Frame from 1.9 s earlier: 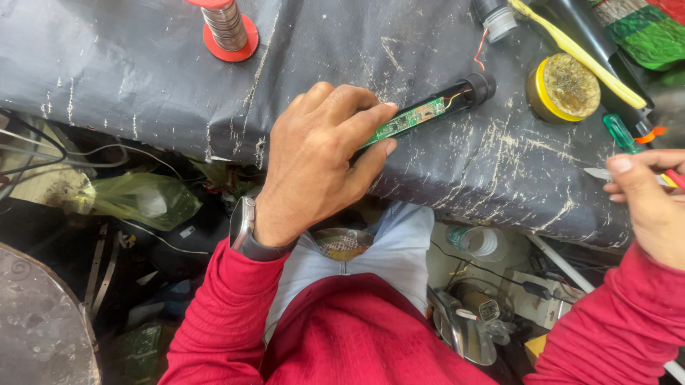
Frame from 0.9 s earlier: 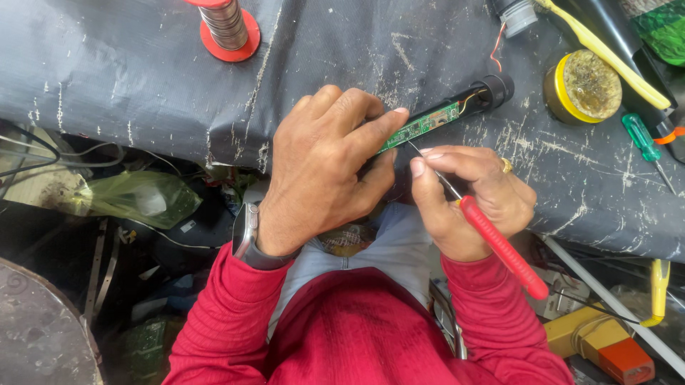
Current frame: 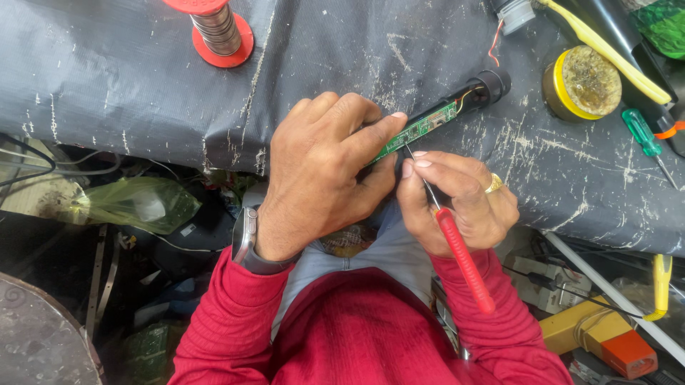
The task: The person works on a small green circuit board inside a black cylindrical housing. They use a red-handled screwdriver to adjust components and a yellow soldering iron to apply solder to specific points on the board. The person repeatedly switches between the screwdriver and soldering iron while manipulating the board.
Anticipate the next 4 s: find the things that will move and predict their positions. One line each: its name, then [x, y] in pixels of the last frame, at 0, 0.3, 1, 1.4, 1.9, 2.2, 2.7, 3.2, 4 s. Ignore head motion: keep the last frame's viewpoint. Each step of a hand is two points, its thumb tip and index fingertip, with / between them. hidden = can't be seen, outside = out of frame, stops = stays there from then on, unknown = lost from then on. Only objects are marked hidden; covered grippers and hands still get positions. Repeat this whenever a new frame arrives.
black cylindrical housing with green circuit board: [426, 124] [424, 124] [425, 124] [426, 123] [425, 122] [425, 121] [417, 118] [409, 111] [405, 109]
red-handled blade-like screwdriver tool: [451, 233] [448, 230] [447, 232] [447, 230] [452, 230] [492, 219] [657, 194] outside outside
left hand: [392, 161]/[401, 119] [393, 161]/[401, 119] [393, 161]/[401, 119] [393, 161]/[401, 119] [392, 161]/[401, 119] [391, 158]/[400, 118] [403, 144]/[407, 116] [431, 137]/[434, 98] [587, 178]/[606, 92]
right hand: [410, 158]/[424, 163] [409, 158]/[424, 162] [410, 158]/[424, 163] [410, 156]/[424, 161] [411, 159]/[426, 162] [422, 164]/[440, 161] [549, 175]/[549, 154] outside [654, 53]/[652, 60]

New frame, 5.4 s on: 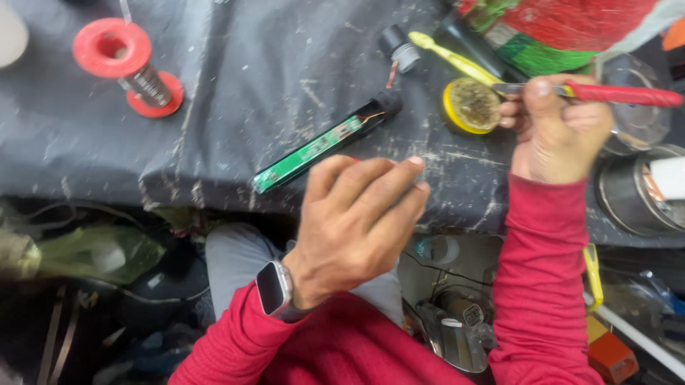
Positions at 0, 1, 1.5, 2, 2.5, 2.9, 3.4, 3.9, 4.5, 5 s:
black cylindrical housing with green circuit board: [324, 142] [333, 145] stops
red-handled blade-like screwdriver tool: [589, 93] [389, 176] [396, 177] [397, 174] [356, 212] [351, 216] [354, 218] [357, 217] [358, 213] [353, 218]
right hand: [542, 86]/[550, 88] [337, 163]/[345, 153] [339, 166]/[349, 154] [342, 163]/[354, 152] [346, 188]/[326, 179] [340, 189]/[326, 183] [346, 190]/[330, 183] [351, 190]/[329, 181] [349, 184]/[334, 178] [349, 185]/[323, 181]

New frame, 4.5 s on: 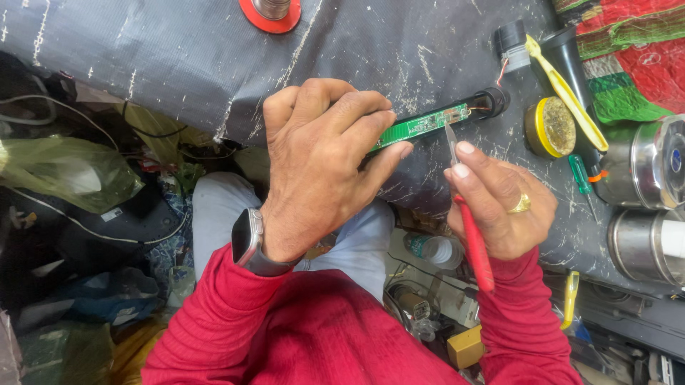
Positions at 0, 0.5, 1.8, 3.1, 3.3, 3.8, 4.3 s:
red-handled blade-like screwdriver tool: [464, 209] [452, 211] [500, 204] [526, 195] [548, 163] [534, 133] [527, 128]
right hand: [453, 174]/[460, 166] [445, 175]/[443, 166] [459, 160]/[474, 159] [491, 172]/[499, 161] [528, 162]/[521, 145] [495, 138]/[498, 134] [486, 132]/[492, 128]

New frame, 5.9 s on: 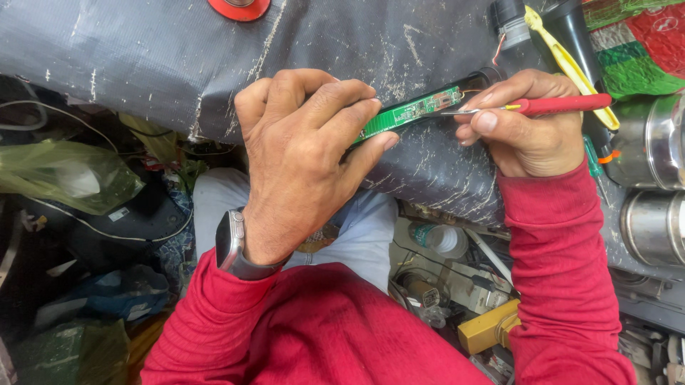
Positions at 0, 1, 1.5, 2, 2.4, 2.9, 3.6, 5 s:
red-handled blade-like screwdriver tool: [524, 107] [521, 105] [523, 107] [523, 110] [523, 107] [523, 107] [517, 175] [490, 195]
right hand: [484, 116]/[489, 110] [481, 113]/[485, 108] [480, 115]/[486, 110] [483, 118]/[488, 113] [480, 114]/[486, 111] [483, 114]/[488, 112] [478, 159]/[490, 151] [452, 166]/[465, 165]

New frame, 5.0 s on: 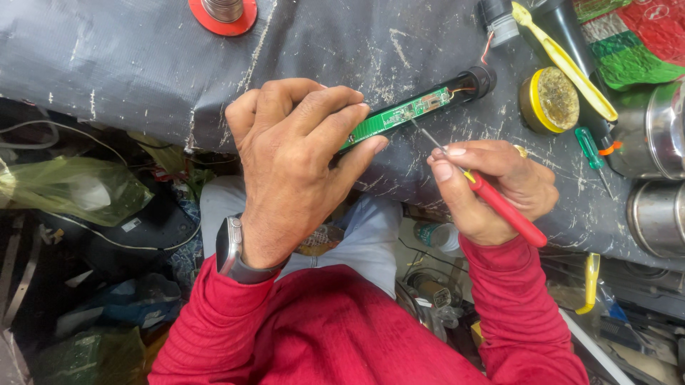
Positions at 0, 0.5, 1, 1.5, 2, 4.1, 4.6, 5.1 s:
black cylindrical housing with green circuit board: [405, 112] [401, 112] [399, 113] [402, 113] [407, 110] [384, 82] stops
red-handled blade-like screwdriver tool: [479, 186] [477, 188] [448, 202] [424, 208] [546, 209] [482, 92] stops
red spool of solder wire: [223, 5] [223, 5] [223, 5] [223, 5] [223, 5] [223, 5] [223, 5] outside
left hand: [373, 144]/[357, 116] [373, 142]/[357, 113] [371, 141]/[354, 113] [373, 142]/[357, 113] [383, 140]/[371, 111] [410, 164]/[407, 124] [290, 6]/outside outside
right hand: [442, 160]/[453, 159] [447, 166]/[466, 154] [423, 170]/[430, 163] [412, 190]/[405, 176] [531, 189]/[563, 185] outside [628, 218]/[602, 217] [653, 12]/[607, 19]

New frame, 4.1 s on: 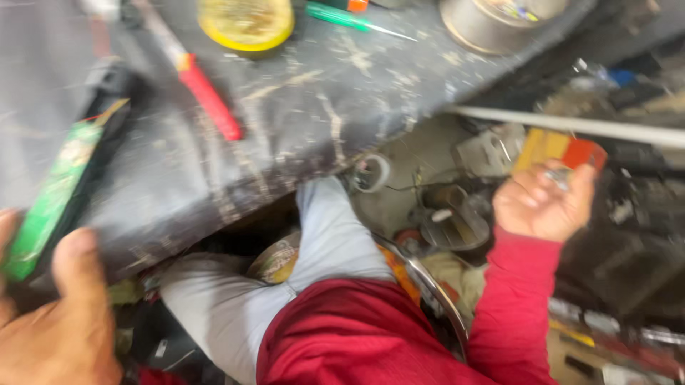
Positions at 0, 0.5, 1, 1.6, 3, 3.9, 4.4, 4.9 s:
yellow soldering iron: hidden hidden outside [59, 41] [75, 42] [88, 33] [96, 32] [100, 36]
left hand: [109, 243]/[49, 231] outside outside outside outside outside outside unknown
right hand: [588, 166]/[556, 172] [432, 23]/[416, 45] outside outside [52, 12]/[82, 10] outside/[112, 35] outside/[125, 41] [72, 1]/[127, 32]

